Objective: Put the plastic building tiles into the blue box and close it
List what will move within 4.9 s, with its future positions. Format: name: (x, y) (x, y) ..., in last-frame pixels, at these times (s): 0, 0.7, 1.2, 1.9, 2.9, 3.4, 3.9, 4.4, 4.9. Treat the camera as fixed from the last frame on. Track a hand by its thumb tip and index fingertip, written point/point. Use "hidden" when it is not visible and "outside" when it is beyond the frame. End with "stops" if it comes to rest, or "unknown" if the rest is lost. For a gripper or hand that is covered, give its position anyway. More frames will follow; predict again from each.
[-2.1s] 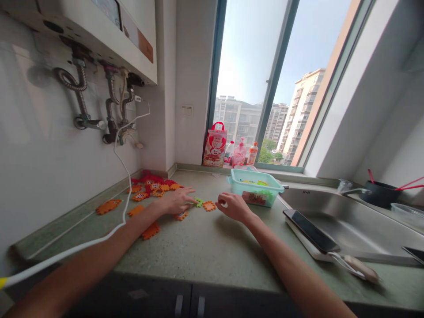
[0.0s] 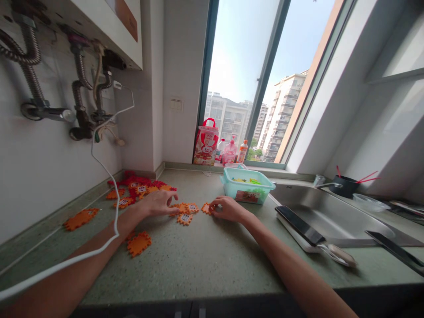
orange building tile: (207, 208) (196, 207) (196, 211) (197, 212) (244, 175) (233, 179) stops
orange building tile: (188, 208) (188, 212) (189, 216) (188, 216) (189, 213) (190, 215) (204, 205) (187, 219) (191, 222)
orange building tile with white center: (185, 218) (185, 218) (185, 218) (185, 218) (185, 218) (185, 218) (185, 218) (185, 218) (195, 231)
left hand: (179, 211)/(176, 202) (186, 217)/(185, 206) (186, 223)/(188, 212) (188, 223)/(192, 204) (190, 220)/(191, 202) (190, 221)/(191, 205) (190, 224)/(188, 208) (179, 196)/(178, 201) (110, 270)/(118, 229)
right hand: (214, 213)/(210, 211) (202, 212)/(199, 210) (203, 217)/(199, 212) (202, 220)/(197, 213) (242, 180)/(245, 175) (196, 220)/(191, 211) (207, 209)/(204, 205) (192, 231)/(187, 222) (197, 232)/(193, 225)

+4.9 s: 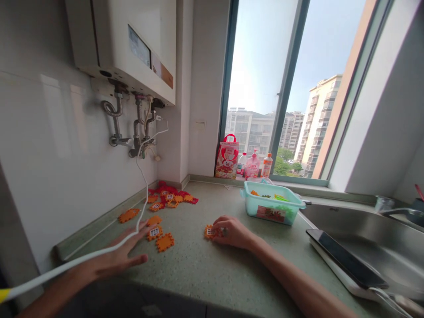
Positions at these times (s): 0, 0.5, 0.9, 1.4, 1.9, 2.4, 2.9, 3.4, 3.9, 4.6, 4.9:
orange building tile: (209, 231) (246, 188) (255, 192) hidden hidden hidden hidden hidden hidden hidden hidden
orange building tile with white center: (209, 234) (248, 191) (255, 193) hidden hidden hidden hidden hidden hidden hidden hidden
orange building tile: (164, 242) (198, 239) (216, 226) (215, 223) (217, 227) (216, 218) (225, 209) (253, 186) hidden hidden hidden
orange building tile with white center: (154, 232) (196, 229) (214, 217) (214, 215) (212, 213) (213, 212) (226, 210) (256, 187) hidden hidden hidden
orange building tile: (154, 221) (199, 217) (216, 210) (213, 208) (207, 204) (211, 207) (215, 212) (217, 214) (216, 216) (249, 188) (263, 186)
orange building tile: (188, 198) (188, 198) (188, 198) (188, 198) (188, 198) (188, 198) (188, 198) (188, 198) (188, 198) (198, 199) (217, 207)
left hand: (145, 258)/(152, 226) (198, 251)/(205, 220) (215, 234)/(221, 207) (215, 231)/(221, 213) (210, 213)/(212, 211) (214, 226)/(218, 201) (214, 217)/(217, 204) (212, 216)/(216, 206) (207, 213)/(213, 206) (198, 203)/(195, 196) (204, 210)/(203, 200)
right hand: (214, 241)/(210, 233) (248, 194)/(246, 189) (260, 190)/(260, 187) (217, 233)/(213, 224) (220, 234)/(217, 230) (220, 224)/(218, 218) (225, 215)/(226, 210) (256, 189)/(260, 187) (219, 224)/(214, 218) (251, 195)/(250, 188) (265, 189)/(267, 187)

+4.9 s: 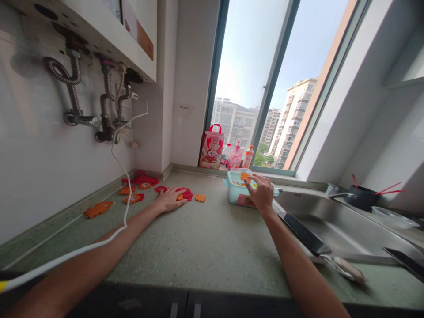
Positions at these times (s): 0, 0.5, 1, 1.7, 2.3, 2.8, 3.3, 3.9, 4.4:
orange building tile: (200, 198) (208, 204) (212, 205) (199, 213) (212, 207) (201, 211) (185, 212) (197, 219) (253, 171)
orange frame building tile: hidden hidden (186, 200) (185, 213) (198, 214) (185, 213) (184, 215) (195, 221) (253, 173)
orange building tile with white center: (134, 199) (134, 199) (134, 199) (134, 199) (134, 199) (134, 199) (145, 205) (161, 214) (164, 213)
left hand: (187, 201)/(186, 191) (195, 210)/(199, 199) (193, 205)/(190, 190) (181, 196)/(186, 196) (195, 212)/(202, 211) (183, 195)/(187, 194) (153, 185)/(148, 181) (171, 187)/(171, 182) (135, 225)/(136, 203)
right hand: (248, 180)/(249, 178) (205, 211)/(203, 201) (210, 208)/(210, 195) (199, 219)/(197, 212) (213, 211)/(212, 207) (201, 219)/(199, 212) (187, 217)/(184, 210) (199, 226)/(195, 218) (250, 177)/(254, 172)

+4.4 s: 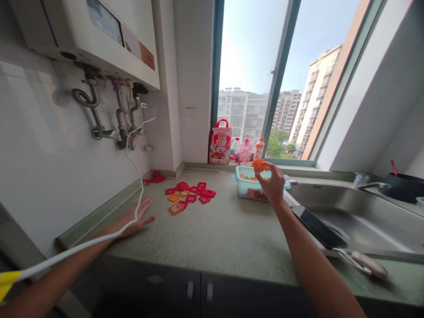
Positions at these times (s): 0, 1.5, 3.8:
left hand: (154, 217)/(154, 199) (179, 196)/(183, 197) (191, 214)/(194, 207)
right hand: (255, 172)/(260, 166) (203, 208)/(198, 200) (199, 210)/(198, 201)

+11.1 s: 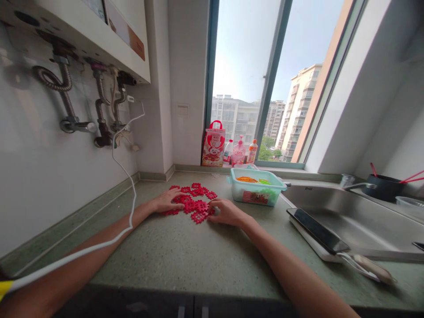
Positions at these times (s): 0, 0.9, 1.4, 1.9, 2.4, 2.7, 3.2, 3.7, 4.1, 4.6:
red building tile: (199, 216) (196, 212) (192, 211) (195, 215) (207, 200) (201, 212) (231, 175) (239, 177) stops
red building tile: (209, 210) (214, 206) (213, 212) (201, 216) (210, 199) (204, 210) (231, 173) (239, 177) stops
red building tile: hidden hidden hidden hidden (200, 211) (200, 211) (200, 211) (200, 211) (212, 207) (205, 212)
left hand: (184, 207)/(187, 195) (197, 223)/(203, 212) (195, 220)/(201, 221) (193, 215)/(198, 204) (192, 225)/(202, 203) (192, 226)/(200, 193) (191, 225)/(201, 197) (184, 211)/(187, 203) (187, 215)/(193, 212) (189, 211)/(198, 203)
right hand: (208, 218)/(209, 215) (213, 213)/(210, 202) (213, 216)/(210, 210) (200, 225)/(198, 216) (211, 206)/(209, 199) (202, 217)/(200, 210) (229, 183)/(230, 176) (219, 194)/(216, 188) (210, 210)/(209, 205) (201, 219)/(201, 213)

